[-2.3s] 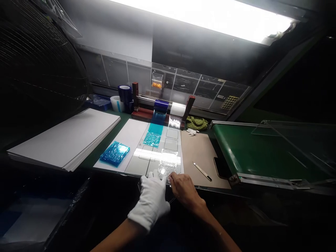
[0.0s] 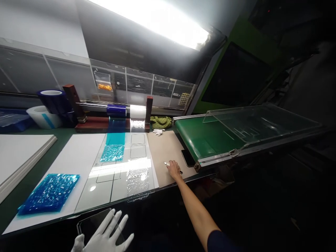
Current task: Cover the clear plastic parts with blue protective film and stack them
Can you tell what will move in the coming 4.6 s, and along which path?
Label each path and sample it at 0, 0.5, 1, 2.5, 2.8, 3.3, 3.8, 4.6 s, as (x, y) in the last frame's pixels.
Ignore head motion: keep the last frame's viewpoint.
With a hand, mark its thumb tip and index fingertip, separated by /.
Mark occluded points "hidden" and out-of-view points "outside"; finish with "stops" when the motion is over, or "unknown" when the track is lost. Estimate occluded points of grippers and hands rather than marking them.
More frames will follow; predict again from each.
slim metal craft knife: (172, 167) (157, 171) (139, 226) (156, 217) (167, 175) (175, 164) stops
clear plastic plate: hidden (102, 233) (128, 249) (139, 231) (129, 219) (114, 200) (130, 179) (138, 167)
right hand: (169, 167)/(169, 165) (157, 171)/(155, 175) outside/(136, 241) outside/(159, 233) (166, 180)/(164, 177) (157, 179)/(157, 160) (133, 199)/(133, 168) (144, 155)/(142, 137)

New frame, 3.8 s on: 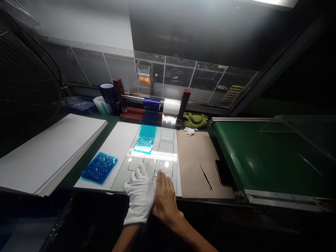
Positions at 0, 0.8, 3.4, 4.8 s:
clear plastic plate: (154, 181) (164, 167) stops
plastic plate with blue film: (144, 144) (144, 144) (135, 162) (129, 182)
blue protective film strip: (148, 130) (148, 130) (143, 135) (142, 144)
left hand: (147, 178)/(141, 163) (145, 180)/(126, 171) (126, 156)/(125, 158) (105, 206)/(103, 209)
right hand: (154, 205)/(158, 172) (171, 154)/(171, 136) (136, 170)/(137, 178) (203, 173)/(202, 170)

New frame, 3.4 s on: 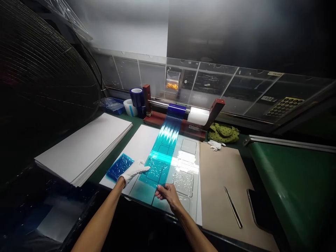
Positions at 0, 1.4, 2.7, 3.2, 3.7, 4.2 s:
slim metal craft knife: (233, 206) (230, 199) (183, 192) (195, 200) (194, 197) (195, 196)
plastic plate with blue film: (155, 172) (146, 192) stops
left hand: (147, 164)/(146, 166) (123, 213)/(121, 215) (158, 200)/(169, 191) (166, 218)/(168, 204) (168, 215)/(171, 204) (162, 217)/(174, 216)
right hand: (157, 185)/(156, 192) (233, 204)/(231, 200) (183, 190)/(181, 194) (197, 198)/(194, 200) (197, 197)/(193, 198) (196, 195)/(193, 196)

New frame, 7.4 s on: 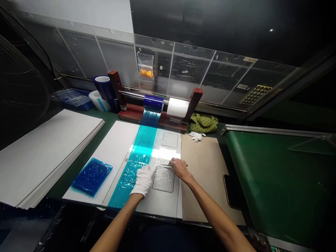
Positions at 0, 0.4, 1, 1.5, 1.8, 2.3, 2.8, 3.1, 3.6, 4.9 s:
slim metal craft knife: (170, 165) (188, 183) (180, 194) (185, 185) (182, 178) (178, 171) (160, 173) (138, 185) (122, 184) (149, 193)
clear plastic plate: (164, 179) (164, 179) (165, 179) (148, 158) (142, 150) (143, 149) (143, 152) stops
plastic plate with blue film: (122, 197) (122, 197) (122, 197) (122, 197) (122, 197) (122, 197) (122, 197) (122, 197) (122, 197) (106, 196)
left hand: (154, 176)/(153, 169) (153, 179)/(152, 173) (156, 187)/(159, 180) (148, 158)/(148, 158) (140, 140)/(139, 141) (141, 136)/(138, 136) unknown
right hand: (172, 163)/(171, 167) (191, 184)/(189, 183) (182, 196)/(182, 196) (188, 189)/(188, 190) (184, 179)/(182, 179) (180, 173)/(177, 174) (165, 176)/(158, 171) (142, 186)/(132, 182) (124, 184)/(119, 182) (156, 199)/(147, 191)

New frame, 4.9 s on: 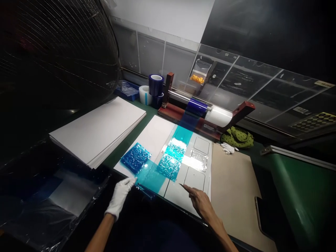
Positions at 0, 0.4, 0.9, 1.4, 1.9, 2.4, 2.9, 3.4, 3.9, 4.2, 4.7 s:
slim metal craft knife: (185, 188) (183, 184) (183, 176) (174, 155) (170, 153) (189, 165) (185, 173) (185, 176) (180, 187) (179, 190) (181, 188)
clear plastic plate: (169, 167) (169, 167) (169, 167) (169, 167) (169, 167) (169, 167) (169, 167) (170, 180) (154, 176) (135, 157) (136, 156)
plastic plate with blue film: (150, 178) (133, 159) (136, 157) (136, 157) (136, 157) (136, 157) (136, 157) (136, 157) (136, 157) hidden hidden
left hand: (136, 179)/(137, 177) (122, 156)/(123, 155) (123, 151)/(117, 149) (166, 160)/(166, 153) (165, 158)/(164, 152) (166, 160)/(164, 152) (168, 181)/(164, 161) (161, 184)/(168, 170) (147, 169)/(145, 164) (130, 150)/(130, 149) (130, 150)/(127, 146)
right hand: (194, 195)/(183, 185) (190, 192)/(181, 181) (189, 183)/(180, 173) (179, 157)/(171, 152) (174, 153)/(168, 151) (193, 166)/(186, 163) (187, 177)/(183, 175) (177, 177)/(182, 180) (171, 180)/(178, 184) (173, 183)/(176, 186) (179, 182)/(179, 184)

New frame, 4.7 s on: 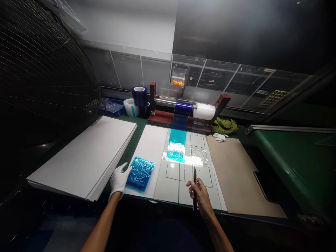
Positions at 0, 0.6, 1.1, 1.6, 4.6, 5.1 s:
slim metal craft knife: (195, 186) (218, 176) (217, 167) (227, 167) outside outside
left hand: (132, 166)/(127, 164) (186, 172)/(181, 159) (208, 168)/(204, 154) (202, 158)/(205, 155) unknown
right hand: (191, 181)/(191, 184) (219, 179)/(216, 181) (220, 168)/(218, 170) (226, 169)/(224, 171) unknown

